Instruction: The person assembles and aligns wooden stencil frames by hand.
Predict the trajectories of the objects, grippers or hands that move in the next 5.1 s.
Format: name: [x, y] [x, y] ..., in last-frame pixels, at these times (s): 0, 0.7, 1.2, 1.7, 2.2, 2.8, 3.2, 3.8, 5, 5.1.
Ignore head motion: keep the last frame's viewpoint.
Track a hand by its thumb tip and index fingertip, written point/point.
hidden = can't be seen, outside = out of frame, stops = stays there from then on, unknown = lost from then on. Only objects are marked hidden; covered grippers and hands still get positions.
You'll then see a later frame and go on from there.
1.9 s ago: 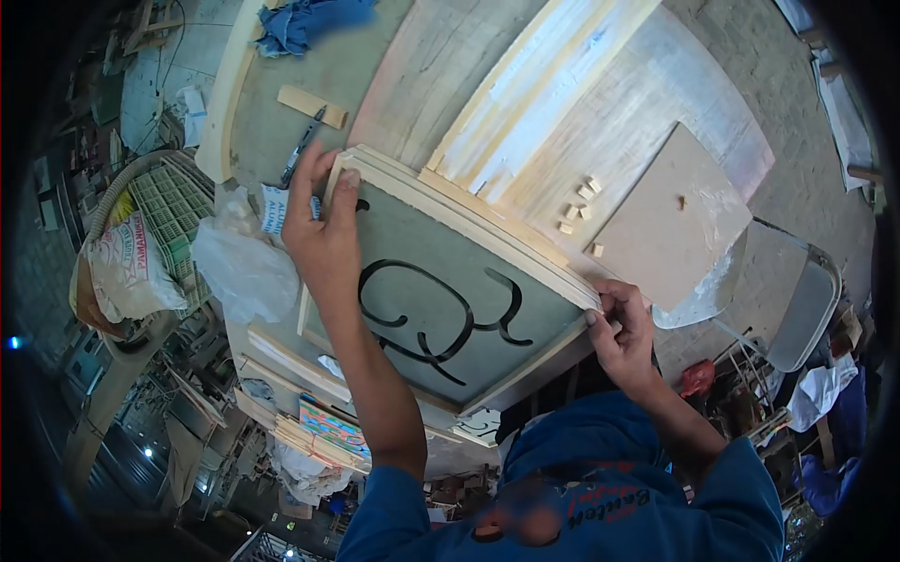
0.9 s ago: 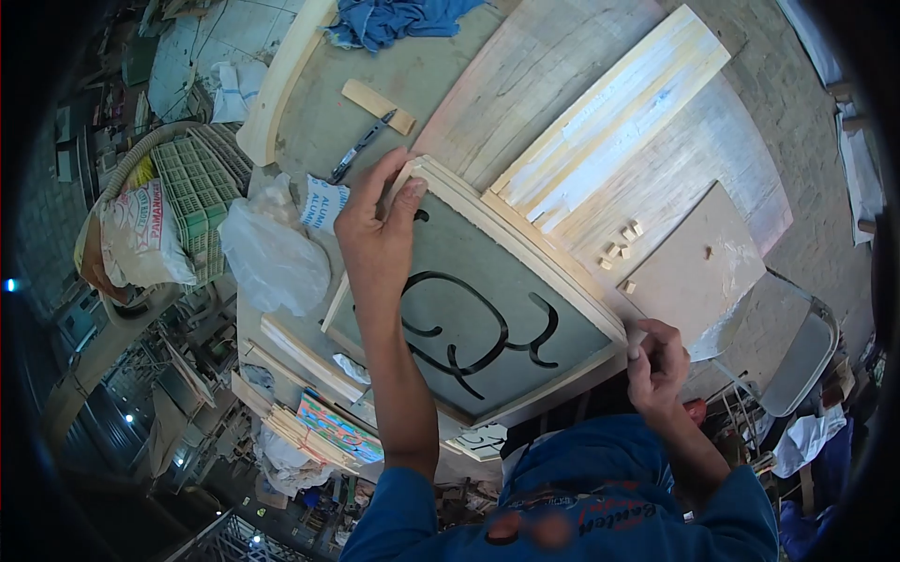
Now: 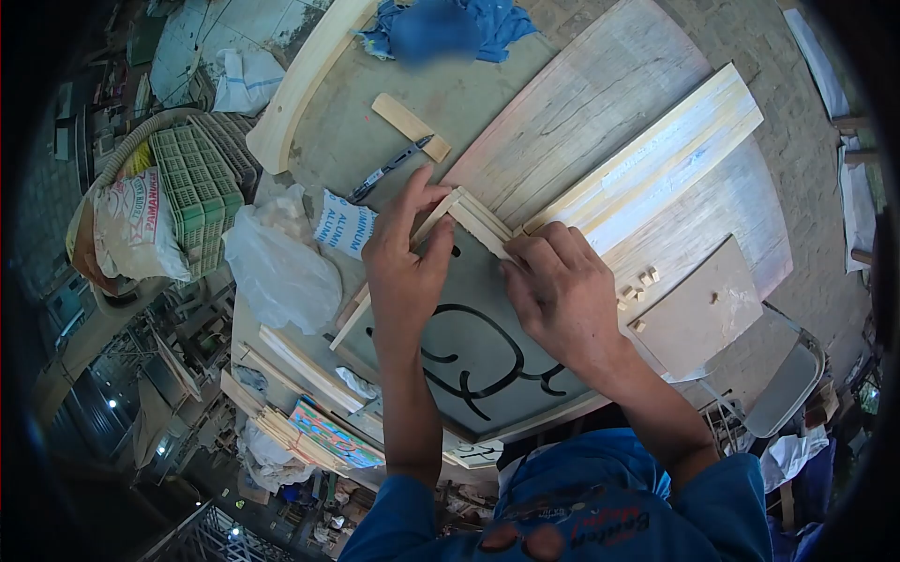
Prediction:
wood-framed green stencil panel: [478, 334] [480, 334] [480, 335] [480, 335] [477, 335] [478, 336] [454, 330] [400, 329] [402, 338] [414, 336]
left hand: [441, 219]/[426, 168] [447, 219]/[423, 169] [446, 220]/[418, 174] [448, 220]/[417, 175] [440, 222]/[418, 183] [442, 220]/[416, 182] [361, 265]/[345, 236] [315, 375]/[318, 368] [370, 260]/[352, 223] [392, 247]/[372, 202]
right hand: [512, 270]/[521, 257] [512, 269]/[521, 256] [513, 268]/[526, 260] [513, 268]/[528, 262] [515, 267]/[527, 254] [514, 263]/[523, 251] [514, 266]/[520, 236] [469, 223]/[480, 226] [466, 223]/[471, 204] [471, 231]/[473, 209]

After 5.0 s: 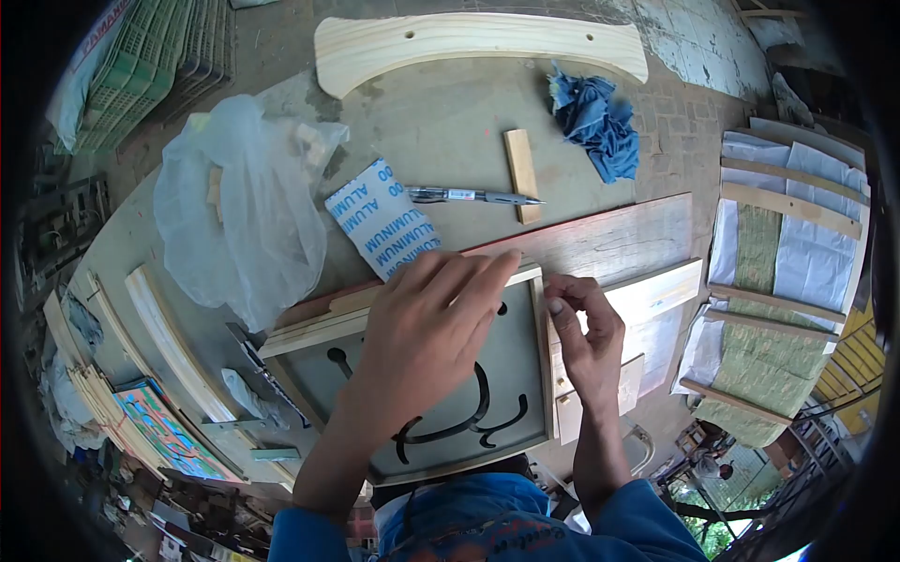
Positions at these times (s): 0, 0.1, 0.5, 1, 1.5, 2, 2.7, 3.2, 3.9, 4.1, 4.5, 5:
wood-framed green stencil panel: [429, 382] [434, 381] [461, 377] [475, 378] [465, 387] [473, 388] [471, 388] [461, 389] [418, 387] [418, 387] [415, 390] [407, 391]
left hand: [489, 301]/[511, 259] [501, 294]/[524, 245] [510, 286]/[531, 249] [501, 283]/[514, 254] [498, 283]/[512, 249] [502, 285]/[508, 238] [506, 285]/[509, 240] [505, 291]/[520, 244] [283, 453]/[275, 445] [295, 449]/[287, 441] [315, 432]/[294, 419] [319, 430]/[300, 414]
right hand: [556, 300]/[555, 282] [554, 307]/[555, 287] [600, 341]/[601, 324] [621, 408]/[612, 414] [551, 450]/[556, 441] [537, 443]/[550, 434] [539, 441]/[552, 434] [544, 443]/[554, 435] [480, 433]/[477, 422] [372, 411]/[353, 415] [316, 352]/[285, 341] [296, 352]/[271, 339]

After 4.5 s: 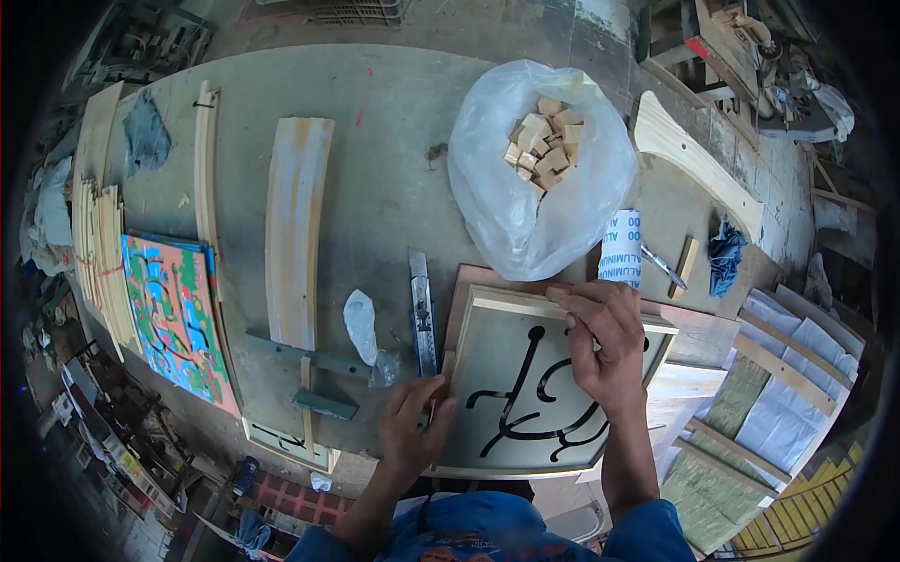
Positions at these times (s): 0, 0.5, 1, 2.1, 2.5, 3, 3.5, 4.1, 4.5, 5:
wood-framed green stencil panel: [554, 388] [551, 388] [550, 390] [556, 387] [556, 386] [556, 386] [557, 382] [549, 386] [549, 386] [536, 412]
left hand: [450, 399]/[441, 379] [455, 399]/[449, 376] [459, 398]/[444, 368] [456, 391]/[447, 358] [456, 391]/[449, 357] [456, 391]/[449, 357] [456, 393]/[447, 357] [375, 458]/[367, 448] [429, 479]/[409, 475] [427, 482]/[408, 480]
right hand: [578, 323]/[571, 302] [535, 315]/[523, 293] [526, 315]/[502, 295] [527, 313]/[505, 296] [525, 313]/[502, 296] [525, 312]/[503, 297] [520, 314]/[506, 296] [510, 377]/[512, 364] [471, 469]/[472, 462] [456, 493]/[449, 483]

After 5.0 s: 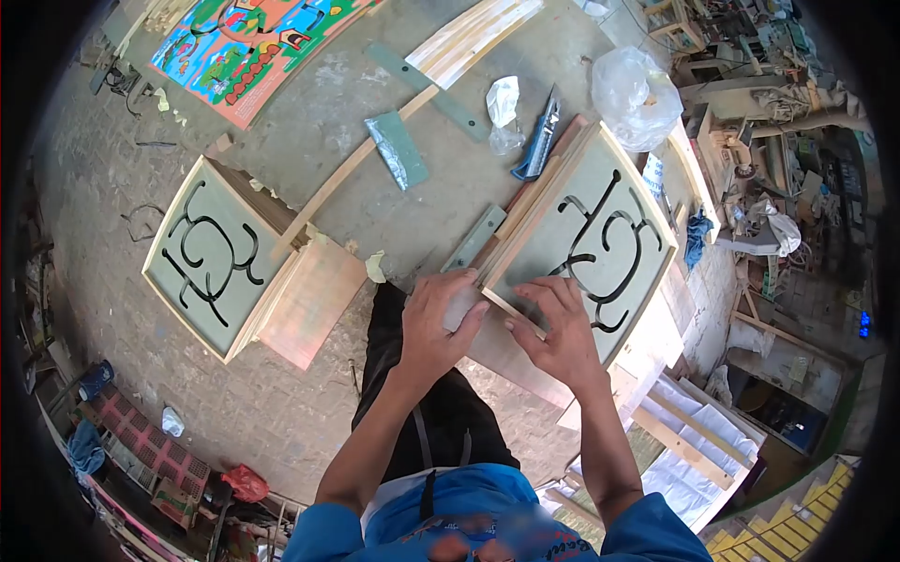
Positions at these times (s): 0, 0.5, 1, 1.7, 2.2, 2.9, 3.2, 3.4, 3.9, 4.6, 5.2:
wood-framed green stencil panel: [602, 246] [601, 244] [605, 225] [580, 230] [581, 250] [593, 247] stops
left hand: [477, 302]/[472, 275] [521, 202]/[537, 177] [521, 198]/[541, 151] [432, 252]/[437, 221] [475, 307]/[446, 259] [471, 298]/[430, 255] [466, 298]/[433, 257] [466, 305]/[446, 262] [477, 325]/[472, 281] [476, 313]/[466, 265] [471, 300]/[464, 261]
right hand: [517, 321]/[524, 291] [582, 220]/[574, 216] [581, 196]/[575, 188] [581, 224]/[579, 221] [511, 324]/[513, 301] [507, 316]/[508, 299] [550, 319]/[552, 318] [649, 366]/[634, 361] [594, 404]/[601, 386] [581, 401]/[600, 381] [588, 407]/[604, 390]

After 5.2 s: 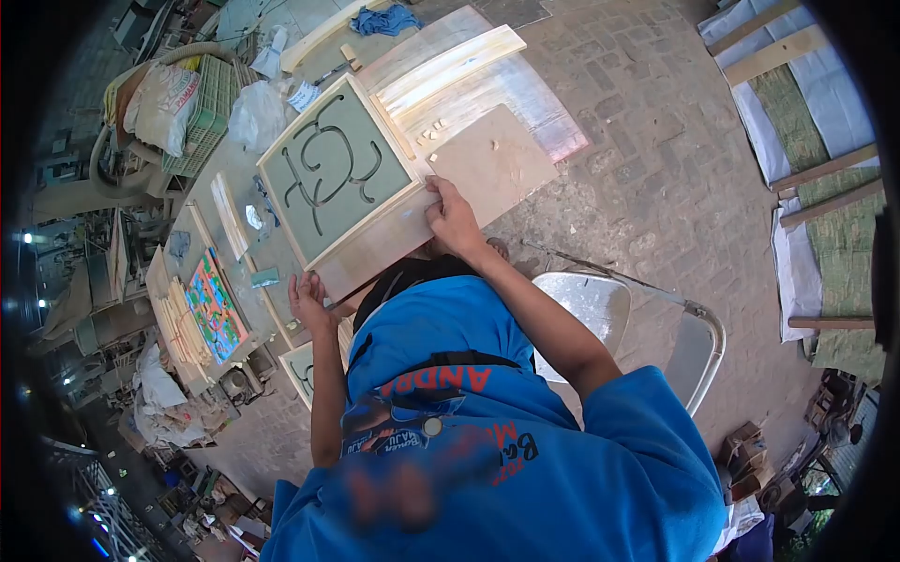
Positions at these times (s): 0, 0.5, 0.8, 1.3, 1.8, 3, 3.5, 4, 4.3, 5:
left hand: [303, 281]/[294, 274] [308, 283]/[293, 275] [310, 286]/[295, 279] [311, 285]/[292, 282] [315, 290]/[288, 288] [311, 285]/[289, 282] [312, 277]/[287, 276] [289, 285]/[291, 280] [270, 269]/[268, 266] [295, 193]/[307, 189]
right hand: [435, 205]/[433, 180] [433, 208]/[424, 180] [429, 209]/[423, 181] [420, 217]/[418, 182] [416, 218]/[415, 186] [421, 215]/[420, 182] [423, 204]/[425, 181] [431, 160]/[431, 172] [453, 148]/[458, 159] [664, 129]/[659, 140]

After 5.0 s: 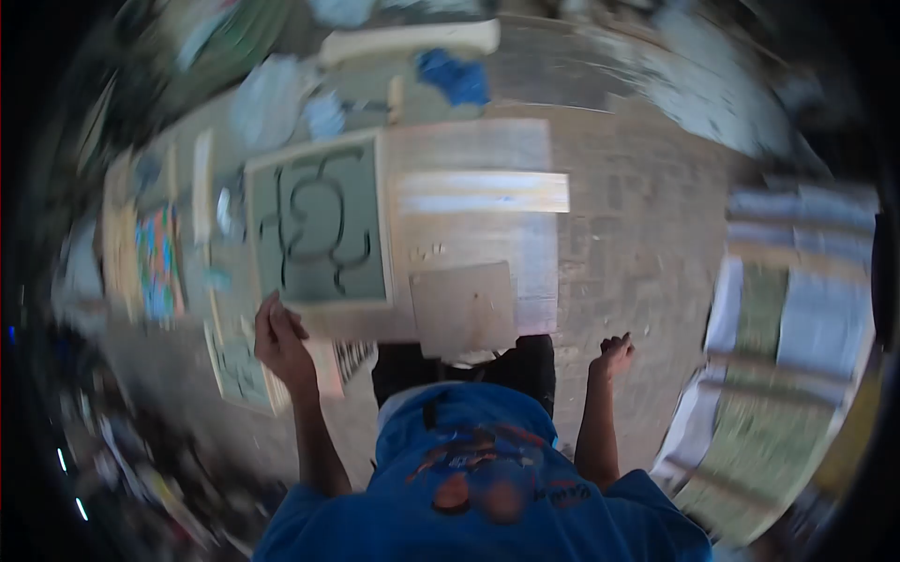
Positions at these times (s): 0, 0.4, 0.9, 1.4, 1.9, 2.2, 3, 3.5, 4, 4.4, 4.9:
left hand: [276, 310]/[288, 301] [429, 434]/[431, 427] [531, 356]/[520, 356] [614, 309]/[601, 310] [621, 319]/[620, 320] [619, 315]/[619, 317] [618, 308]/[618, 312] [624, 302]/[621, 306] [585, 328]/[581, 331] [608, 278]/[585, 287] [614, 244]/[594, 249]
right hand: [631, 332]/[620, 337] [634, 279]/[628, 285] [624, 220]/[626, 223] [616, 257]/[598, 243] [621, 268]/[609, 256] [620, 266]/[610, 254] [619, 258]/[611, 250] [626, 255]/[619, 247] [612, 219]/[614, 219] [517, 44]/[513, 43] [373, 272]/[371, 276]

